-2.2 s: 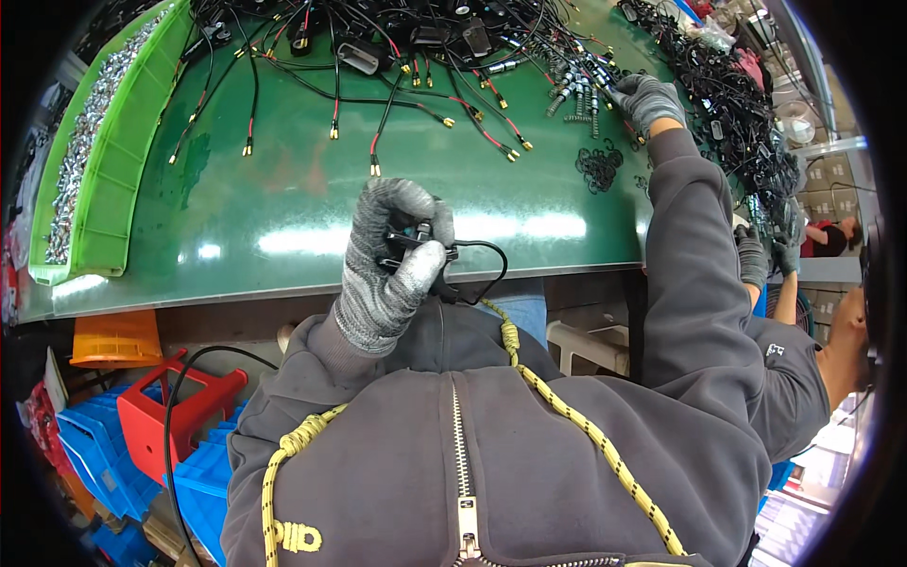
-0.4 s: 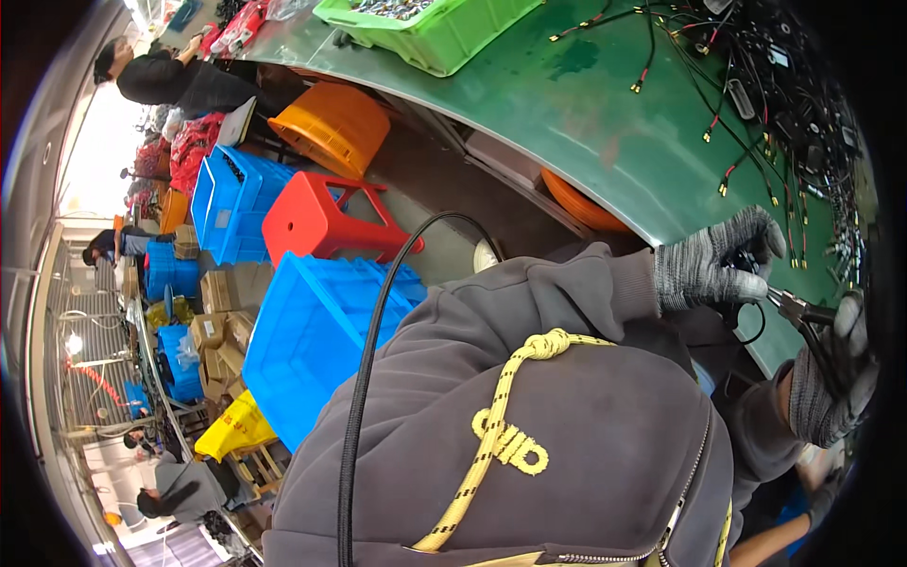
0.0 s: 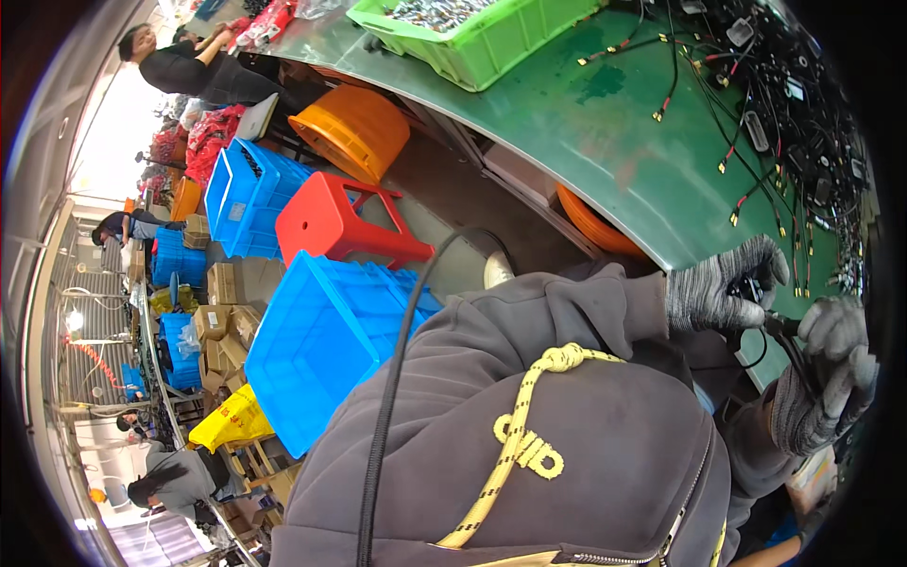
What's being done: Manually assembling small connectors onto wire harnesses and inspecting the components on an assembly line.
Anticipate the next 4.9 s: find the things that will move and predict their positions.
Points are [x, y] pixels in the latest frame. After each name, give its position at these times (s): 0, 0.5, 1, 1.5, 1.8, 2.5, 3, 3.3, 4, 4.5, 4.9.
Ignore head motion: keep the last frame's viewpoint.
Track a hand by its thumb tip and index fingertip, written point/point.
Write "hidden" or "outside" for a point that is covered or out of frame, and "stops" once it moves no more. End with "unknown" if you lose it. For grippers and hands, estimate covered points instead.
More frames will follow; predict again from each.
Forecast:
black latch assembly with cable: [745, 298] [751, 312] [746, 309] [752, 310] [749, 310] [748, 307] [751, 308] [753, 314] [735, 284] outside hidden
black-handled pliers: [791, 337] [805, 377] [801, 365] [806, 367] [798, 363] [806, 363] [797, 358] [811, 366] [792, 404] [790, 445] [800, 359]
left hand: [761, 330]/[780, 282] [761, 338]/[785, 292] [764, 285]/[770, 280] [770, 285]/[771, 282] [766, 284]/[767, 281] [764, 279]/[766, 279] [767, 285]/[767, 281] [768, 291]/[769, 285] [756, 254]/[762, 244] [737, 1]/outside [740, 344]/[775, 276]
right hand: [841, 389]/[833, 383] [840, 438]/[862, 378] unknown

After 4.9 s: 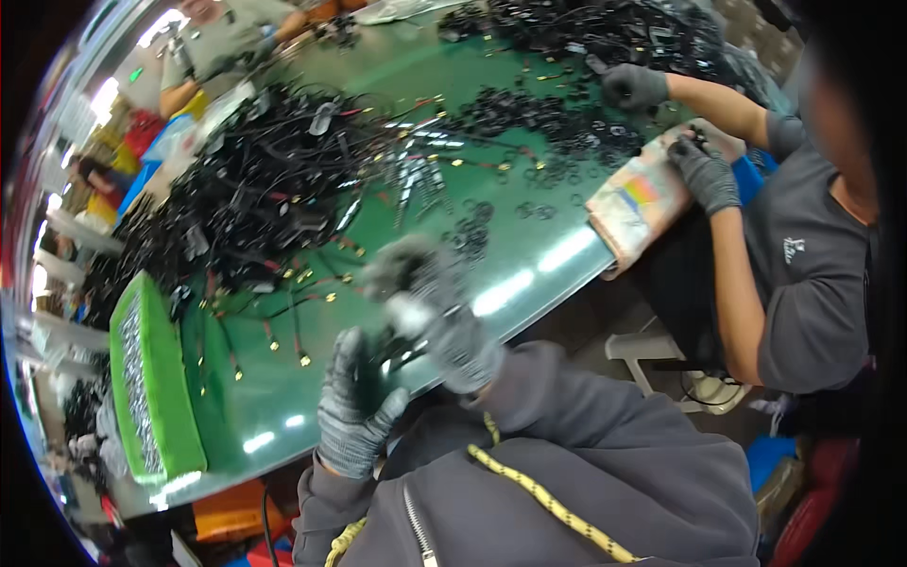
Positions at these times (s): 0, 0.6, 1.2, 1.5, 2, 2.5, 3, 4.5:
black-handled pliers: [404, 347] [375, 340] [370, 352] [371, 357] [372, 354] [372, 356] [372, 353] [372, 336]
bunch of black wired latch assemblies: hidden [618, 21] [618, 21] outside [566, 15] [564, 19] [566, 26] [282, 149]
left hand: [399, 391]/[349, 338] [373, 369]/[342, 339] [358, 380]/[334, 357] [353, 384]/[335, 362] [360, 377]/[339, 361] [358, 379]/[341, 363] [359, 377]/[341, 358] [377, 370]/[351, 344]
right hand: [388, 311]/[394, 255] [546, 89]/[548, 51] [583, 24]/[554, 1] [591, 23]/[586, 5] [607, 36]/[589, 16] [599, 40]/[589, 27] [589, 32]/[585, 25] outside

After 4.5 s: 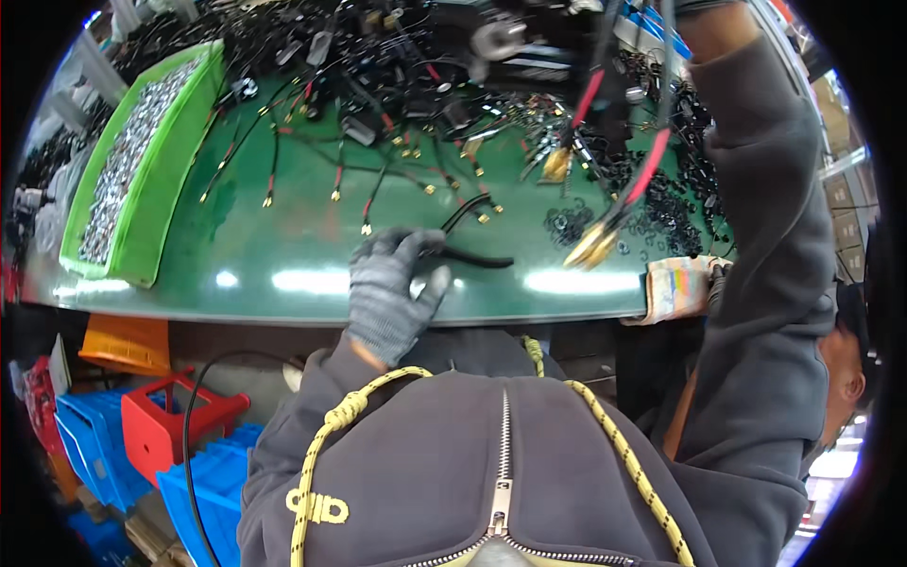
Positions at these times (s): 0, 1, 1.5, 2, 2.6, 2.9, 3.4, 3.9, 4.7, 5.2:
black-handled pliers: [453, 244] [456, 239] [457, 237] [457, 237] [457, 237] [457, 237] [457, 237] [457, 237] [459, 234] [508, 251]
bunch of black wired latch assemblies: [546, 57] [291, 184] [265, 187] stops
black latch assembly with cable: hidden hidden hidden [444, 273] [409, 288] [413, 289] [418, 296] [420, 294] [395, 271] [382, 266]
metal pin with spring: hidden hidden hidden hidden [584, 152] [611, 160] [456, 266] [457, 264] [391, 242] [361, 232]
left hand: [444, 276]/[438, 238] [303, 254]/[276, 204] [292, 261]/[273, 221] [386, 241]/[461, 201] [407, 292]/[416, 236] [419, 304]/[418, 229] [445, 334]/[438, 234] [449, 328]/[437, 238] [359, 270]/[399, 227] [331, 227]/[392, 224]
right hand: outside [306, 172]/[296, 115] [626, 134]/[627, 120] [495, 256]/[487, 215] [576, 165]/[584, 156] [621, 169]/[589, 142] [450, 290]/[458, 245] [453, 280]/[468, 227] [469, 272]/[476, 202] [529, 266]/[537, 257]

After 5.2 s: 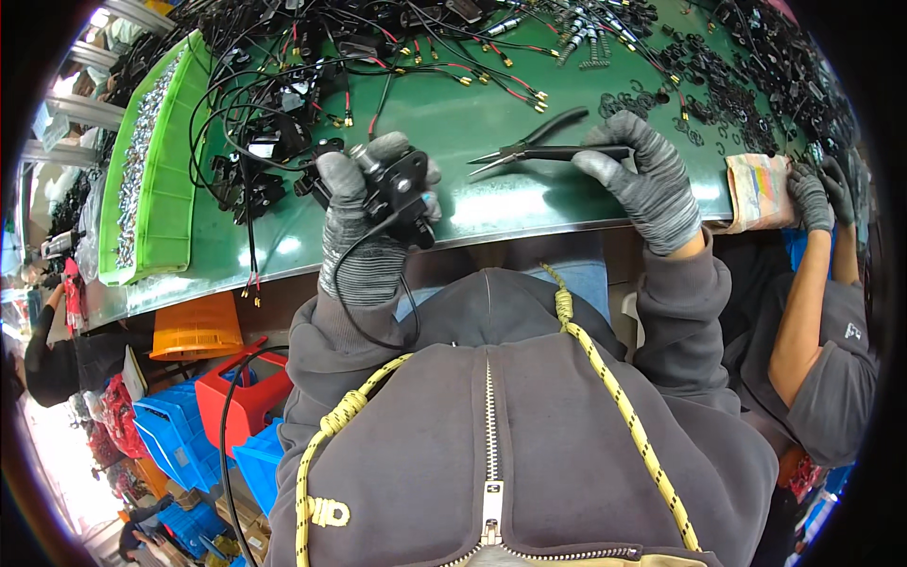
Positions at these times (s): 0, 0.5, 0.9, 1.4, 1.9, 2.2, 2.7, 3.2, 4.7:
black-handled pliers: [550, 146] [696, 133] [694, 130] [737, 162] [735, 124] [719, 105] [711, 100] [709, 106] [458, 153]
black latch assembly with cable: [397, 191] [414, 199] [424, 196] [437, 204] [447, 208] stops
metal pin with spring: [363, 159] [380, 166] [394, 173] [415, 183] hidden hidden hidden hidden [451, 194]
left hand: [322, 162]/[401, 142] [354, 156]/[419, 172] [384, 176]/[423, 154] [382, 175]/[442, 169] [414, 176]/[446, 185] [429, 182]/[445, 169] [409, 175]/[431, 153] [411, 189]/[436, 157] [385, 141]/[467, 141]
right hand: [580, 161]/[589, 149] [709, 170]/[702, 148] [737, 149]/[722, 120] [798, 191]/[792, 154] [793, 122]/[776, 68] [760, 89]/[745, 39] [752, 81]/[739, 40] [752, 80]/[740, 50] outside

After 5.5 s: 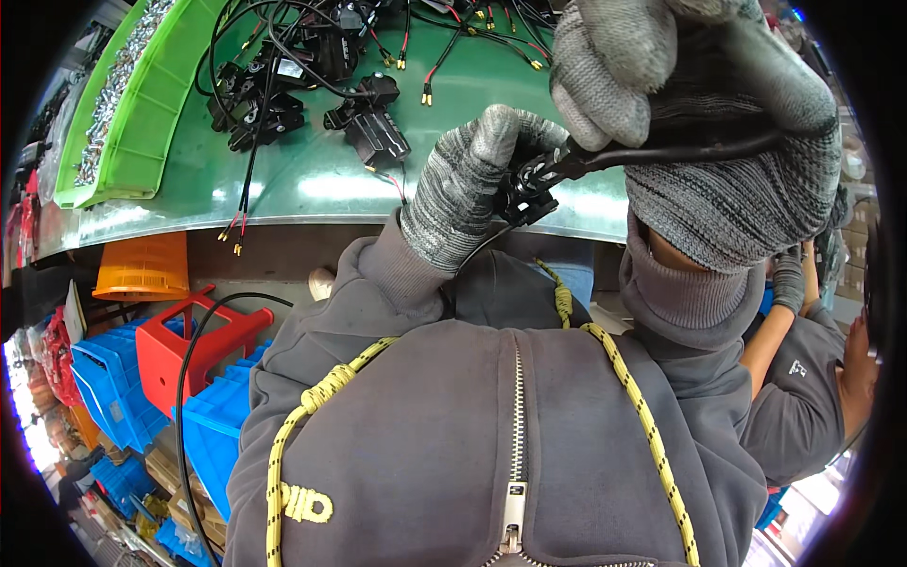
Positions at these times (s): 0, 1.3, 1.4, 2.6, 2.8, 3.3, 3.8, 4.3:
black-handled pliers: [602, 153] [613, 121] [606, 139] [642, 160] [649, 156] [623, 143] [684, 136] [673, 152]
black latch assembly with cable: [524, 196] [538, 174] [540, 173] [532, 187] [548, 193] [546, 192] [536, 200] [535, 195]
metal pin with spring: hidden [557, 166] [557, 167] [555, 183] [562, 179] [550, 179] [547, 183] [545, 187]
left hand: [548, 171]/[543, 141] [573, 195]/[573, 162] [573, 200]/[572, 168] [574, 213]/[573, 160] [552, 194]/[564, 155] [535, 192]/[546, 137] [524, 198]/[522, 148] [575, 238]/[557, 140]

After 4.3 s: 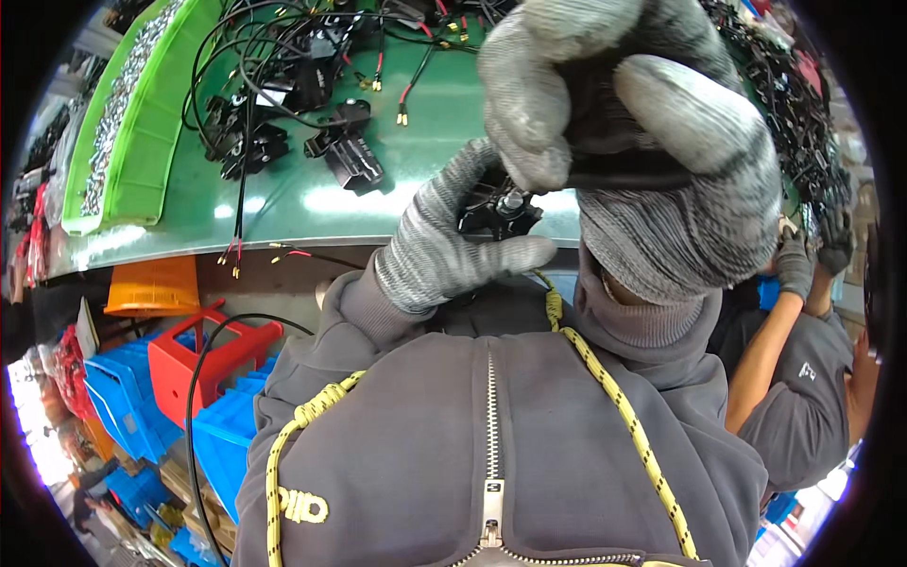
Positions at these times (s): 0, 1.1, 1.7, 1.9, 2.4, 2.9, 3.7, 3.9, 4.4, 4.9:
black-handled pliers: [588, 173] [566, 190] [547, 207] [553, 226] [526, 225] [582, 190] [564, 195] [790, 172] hidden hidden
black latch assembly with cable: [502, 213] [506, 209] [500, 205] [502, 197] [512, 214] [538, 228] [506, 215] [515, 219] [519, 189] [516, 199]
metal pin with spring: [512, 203] [519, 204] [513, 198] [517, 191] [529, 210] [550, 231] [519, 210] [521, 216] [523, 185] [521, 192]
left hand: [545, 253]/[522, 154] [549, 238]/[511, 164] [546, 234]/[503, 170] [552, 235]/[510, 165] [554, 244]/[520, 171] [558, 253]/[544, 185] [554, 252]/[521, 166] [538, 269]/[540, 187] [532, 217]/[534, 163] [531, 222]/[527, 167]
right hand: [713, 105]/[581, 4] [660, 121]/outside [651, 134]/[580, 13] [711, 148]/[614, 3] [806, 255]/[666, 233] [592, 148]/[601, 97] [693, 194]/[617, 36] unknown

